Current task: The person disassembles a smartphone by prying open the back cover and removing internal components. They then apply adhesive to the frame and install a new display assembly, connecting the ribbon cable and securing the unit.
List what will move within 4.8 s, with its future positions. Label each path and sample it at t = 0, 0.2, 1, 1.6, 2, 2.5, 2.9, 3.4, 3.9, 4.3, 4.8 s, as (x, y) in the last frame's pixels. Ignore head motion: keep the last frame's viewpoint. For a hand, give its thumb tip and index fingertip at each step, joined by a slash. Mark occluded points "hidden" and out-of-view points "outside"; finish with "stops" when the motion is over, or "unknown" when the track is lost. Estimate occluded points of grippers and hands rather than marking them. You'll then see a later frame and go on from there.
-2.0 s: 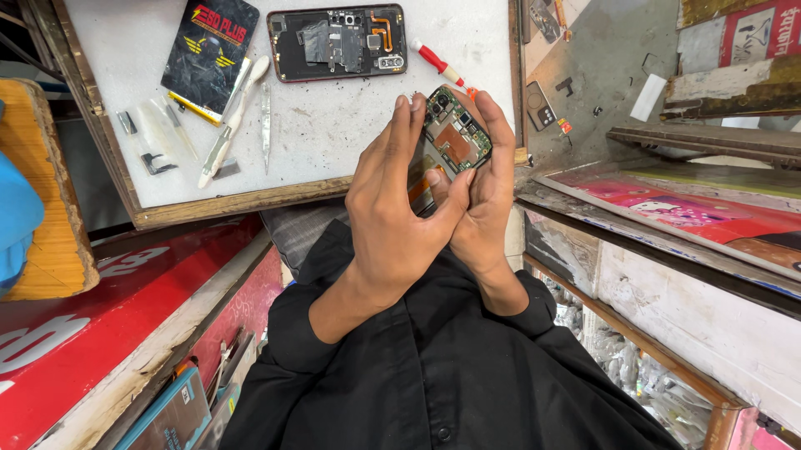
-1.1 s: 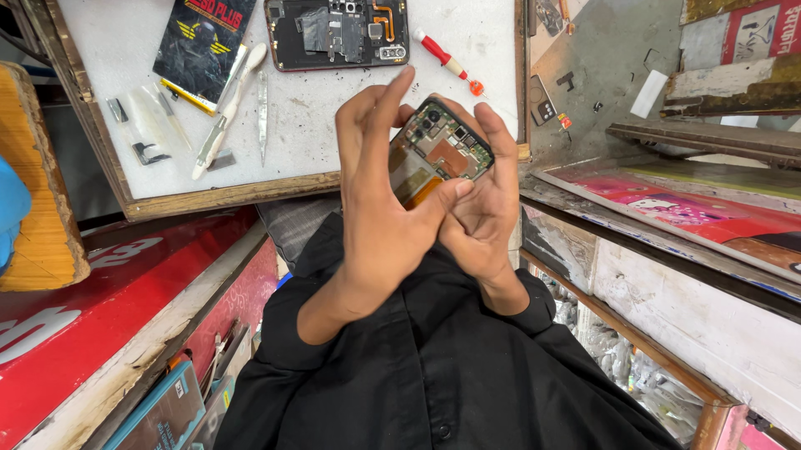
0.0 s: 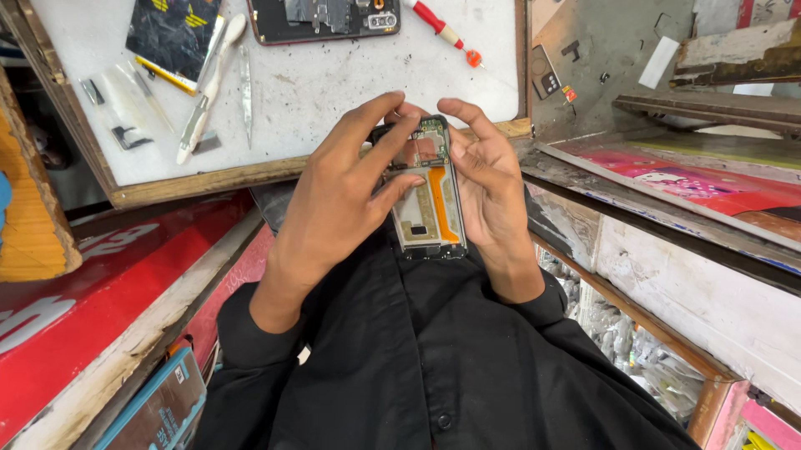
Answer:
phone mid-frame with orange ribbon cable: (422, 188) (423, 215) (426, 240) (426, 242) (433, 224) (436, 210) (419, 217) (420, 230) (420, 239) (416, 241) (413, 242)
small motherboard with copper shield: (416, 144) (411, 178) (414, 205) (413, 208) (340, 141) (334, 108) stops
metal tweezers: (247, 96) (247, 96) (247, 96) (247, 96) (247, 96) (248, 81) (267, 89) (388, 220) stops
left hand: (413, 182)/(411, 120) (408, 201)/(405, 147) (410, 227)/(406, 186) (407, 223)/(396, 187) (354, 153)/(324, 118) (266, 111)/(246, 101) (273, 115)/(250, 88) (409, 211)/(401, 207) (412, 210)/(406, 201) (404, 214)/(397, 206) (401, 217)/(394, 210)
right hand: (453, 147)/(441, 105) (448, 171)/(432, 138) (450, 206)/(445, 168) (449, 230)/(447, 179) (451, 213)/(454, 165) (457, 196)/(458, 156) (443, 201)/(440, 157) (441, 213)/(438, 168) (443, 220)/(436, 172) (438, 225)/(450, 161) (433, 225)/(443, 185)

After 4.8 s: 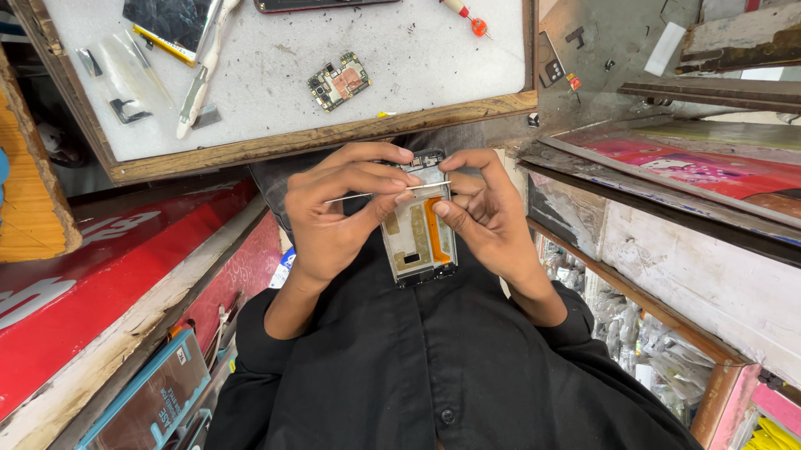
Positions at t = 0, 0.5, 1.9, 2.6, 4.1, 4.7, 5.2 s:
phone mid-frame with orange ribbon cable: (417, 221) (416, 220) (421, 196) (417, 203) (415, 207) (411, 207) (415, 216)
small motherboard with copper shield: (338, 81) (338, 81) (393, 129) (413, 165) (410, 168) (406, 171) (413, 181)
metal tweezers: (388, 193) (232, 48) (244, 57) stops
left hand: (405, 192)/(398, 184) (247, 80)/(205, 29) (399, 150)/(404, 86) (409, 184)/(426, 142) (399, 189)/(418, 144) (385, 179)/(380, 122) (388, 192)/(396, 153)
right hand: (438, 204)/(448, 162) (459, 173)/(457, 173) (453, 151)/(456, 150) (447, 165)/(454, 163) (430, 190)/(441, 158) (432, 190)/(429, 168) (432, 183)/(428, 184)

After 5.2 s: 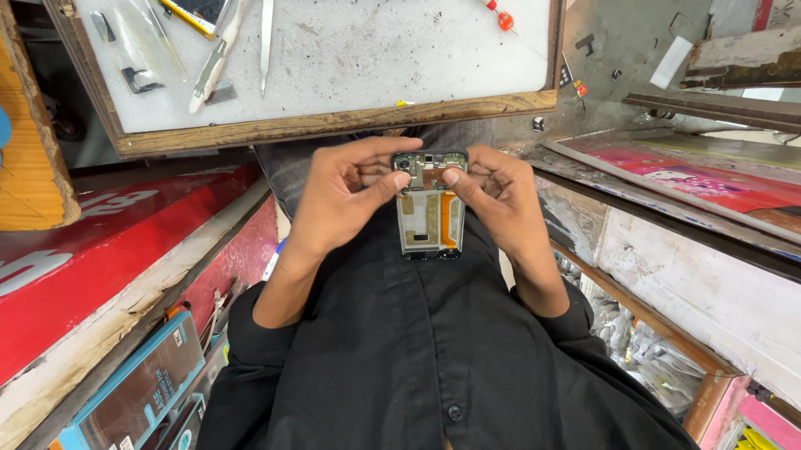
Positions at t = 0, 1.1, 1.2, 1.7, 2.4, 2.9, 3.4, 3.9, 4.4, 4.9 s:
phone mid-frame with orange ribbon cable: (431, 206) (430, 203) (435, 198) (427, 158) (423, 155) (423, 149) (466, 81) (472, 84) (455, 56) (472, 68)
small motherboard with copper shield: (431, 171) (435, 161) (441, 158) (437, 115) (433, 111) (432, 103) (511, 36) (519, 36) outside (520, 13)
left hand: (406, 180)/(416, 141) (427, 148)/(427, 140) (430, 144)/(431, 126) (452, 142)/(429, 67) (450, 133)/(425, 68) (431, 110)/(425, 54) (432, 157)/(425, 105) (433, 161)/(416, 107) (428, 146)/(395, 83) (430, 161)/(400, 87)
right hand: (448, 174)/(444, 175) (455, 165)/(442, 162) (464, 156)/(448, 152) (469, 123)/(464, 107) (473, 119)/(459, 99) (454, 138)/(453, 102) (512, 80)/(528, 54) (518, 74)/(535, 58) (463, 130)/(479, 72) (499, 121)/(499, 78)

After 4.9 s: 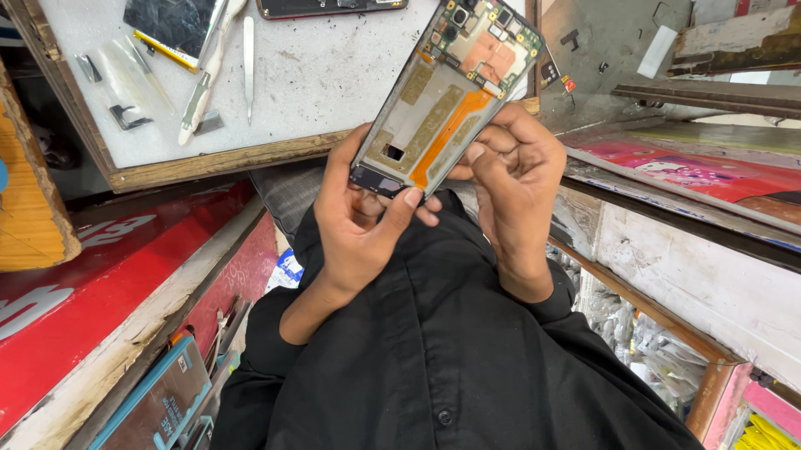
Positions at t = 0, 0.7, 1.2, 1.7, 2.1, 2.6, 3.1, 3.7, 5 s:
phone mid-frame with orange ribbon cable: (444, 100) (407, 109) (397, 129) (399, 119) (388, 115) (386, 121) (391, 134) (390, 154) (393, 125)
small motherboard with copper shield: (486, 48) (489, 117) (482, 135) (480, 134) (463, 130) (469, 135) (481, 152) (487, 166) (464, 135)
left hand: (411, 189)/(377, 122) (439, 194)/(444, 180) (441, 191)/(461, 197) (440, 191)/(449, 176) (433, 185)/(439, 167) (438, 190)/(441, 171) (441, 206)/(447, 186) (439, 213)/(451, 199) (428, 190)/(434, 171)
right hand: (475, 147)/(472, 107) (504, 126)/(489, 92) (502, 146)/(487, 105) (496, 159)/(485, 108) (469, 182)/(471, 108) (466, 186)/(476, 118) (479, 199)/(484, 135) (485, 203)/(491, 151) (462, 188)/(468, 117)

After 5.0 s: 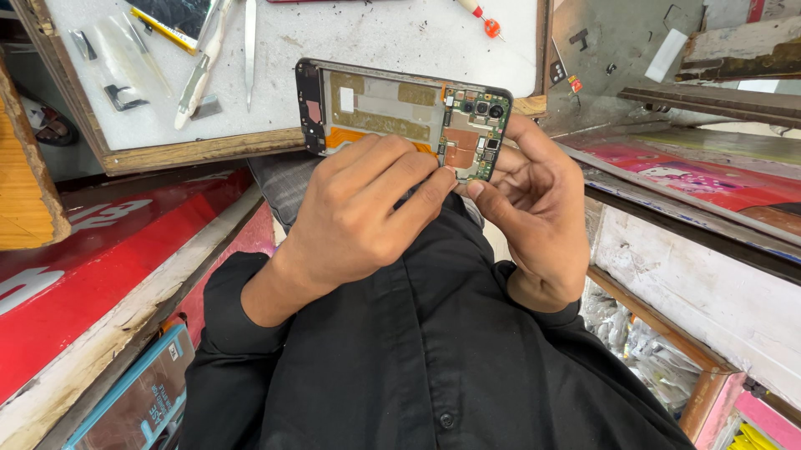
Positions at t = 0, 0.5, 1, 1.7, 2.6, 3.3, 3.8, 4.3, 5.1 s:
phone mid-frame with orange ribbon cable: (400, 119) (397, 119) (397, 124) (388, 135) (414, 135) (410, 99) (423, 107) (428, 118) (435, 128)
small motherboard with copper shield: (473, 132) (471, 129) (477, 127) (463, 119) (477, 101) (452, 50) (467, 59) (475, 74) (482, 91)
left hand: (434, 188)/(442, 168) (437, 187)/(444, 167) (427, 184)/(433, 171) (431, 192)/(434, 175) (380, 166)/(354, 103) (368, 143)/(360, 118) (379, 152)/(370, 123) (382, 161)/(374, 131) (386, 172)/(380, 147)
right hand: (467, 186)/(478, 115) (464, 177)/(476, 111) (465, 173)/(477, 93) (472, 167)/(473, 126) (496, 142)/(494, 99) (430, 157)/(427, 113) (461, 140)/(453, 117) (481, 134)/(467, 125) (517, 127)/(492, 111)

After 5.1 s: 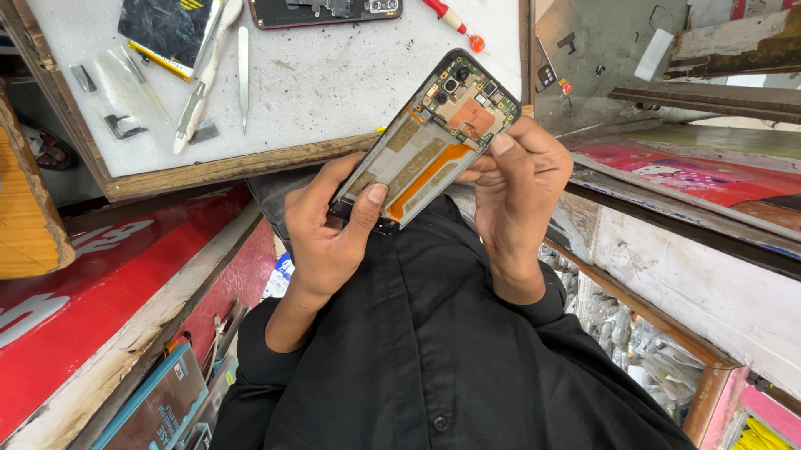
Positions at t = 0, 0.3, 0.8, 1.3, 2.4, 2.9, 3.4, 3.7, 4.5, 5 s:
phone mid-frame with orange ribbon cable: (425, 141) (421, 138) (419, 141) (437, 125) (390, 123) (388, 103) (372, 108) stops
small motherboard with copper shield: (469, 104) (463, 100) (461, 102) (469, 87) (427, 91) (432, 82) (415, 74) stops
orange and white packaging sleeve: hidden hidden hidden hidden hidden hidden outside (391, 2) outside hidden
new display panel with flex cable: hidden hidden hidden hidden hidden hidden hidden hidden (446, 83) (453, 99)
left hand: (380, 184)/(374, 160) (378, 181)/(369, 156) (383, 179)/(374, 154) (360, 143)/(357, 119) (231, 16)/outside outside (329, 23)/outside (360, 93)/outside outside (394, 81)/(452, 103)
right hand: (506, 136)/(481, 122) (512, 119)/(473, 128) (507, 112)/(481, 112) (504, 98)/(488, 96) (449, 102)/(440, 79) (432, 110)/(450, 70) (469, 47)/(460, 15) (440, 52)/(425, 22) (490, 86)/(481, 63) (484, 74)/(488, 51)

